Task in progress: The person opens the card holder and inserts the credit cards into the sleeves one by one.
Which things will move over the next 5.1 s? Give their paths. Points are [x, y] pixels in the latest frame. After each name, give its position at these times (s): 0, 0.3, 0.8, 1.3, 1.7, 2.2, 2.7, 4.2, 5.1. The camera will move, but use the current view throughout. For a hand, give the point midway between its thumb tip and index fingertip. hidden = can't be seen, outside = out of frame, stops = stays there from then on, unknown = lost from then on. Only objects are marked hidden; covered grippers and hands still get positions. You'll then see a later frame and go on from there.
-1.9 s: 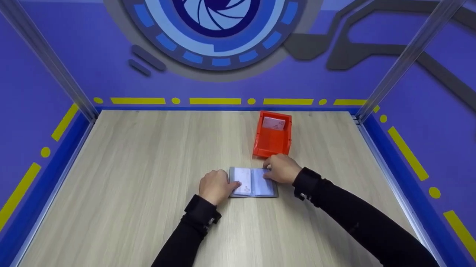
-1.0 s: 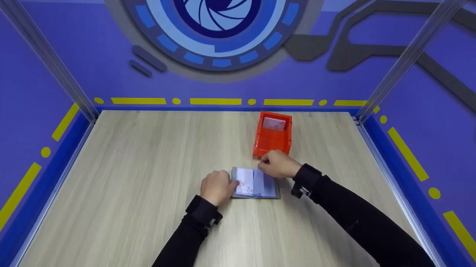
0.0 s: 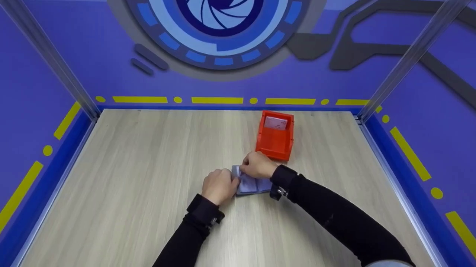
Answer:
pale pink patterned card: [276, 123] [276, 123] [276, 123] [276, 123] [276, 123] [276, 123] [275, 123] [269, 145] [264, 175]
right hand: [244, 173] [246, 173] [255, 172] [281, 142] [292, 126] [288, 122] [288, 119] [280, 158] [278, 186]

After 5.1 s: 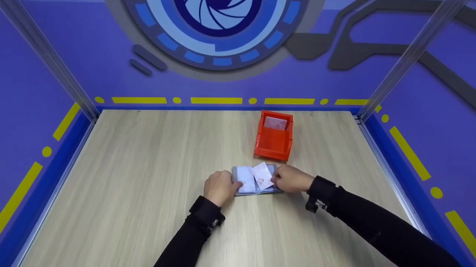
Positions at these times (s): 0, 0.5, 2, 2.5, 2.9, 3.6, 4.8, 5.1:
pale pink patterned card: [263, 176] [260, 176] [256, 177] [257, 177] [251, 177] stops
right hand: [277, 186] [275, 187] [269, 185] [271, 187] [264, 189] [267, 186] [283, 170] [282, 167]

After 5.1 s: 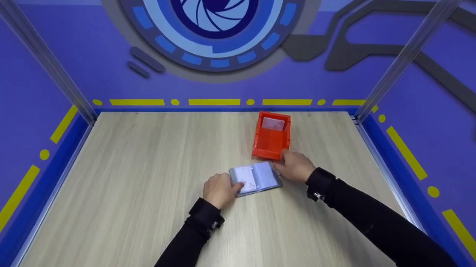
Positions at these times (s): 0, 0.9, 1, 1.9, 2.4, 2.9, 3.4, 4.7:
grey card holder with clear sleeves: [255, 178] [258, 180] [260, 180] [250, 184] [253, 180] [254, 180] [250, 179] [245, 175]
left hand: [240, 188] [239, 189] [241, 190] [228, 172] [242, 181] [242, 182] [241, 187] [236, 176]
right hand: [280, 168] [289, 175] [287, 171] [245, 174] [260, 184] [266, 174] [257, 176] [247, 184]

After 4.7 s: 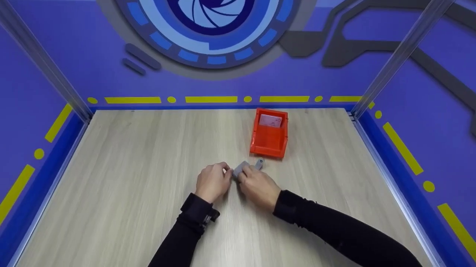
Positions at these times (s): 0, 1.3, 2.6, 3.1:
left hand: [234, 173] [240, 177] [242, 189] [241, 189]
right hand: [245, 181] [265, 184] [267, 178] [255, 178]

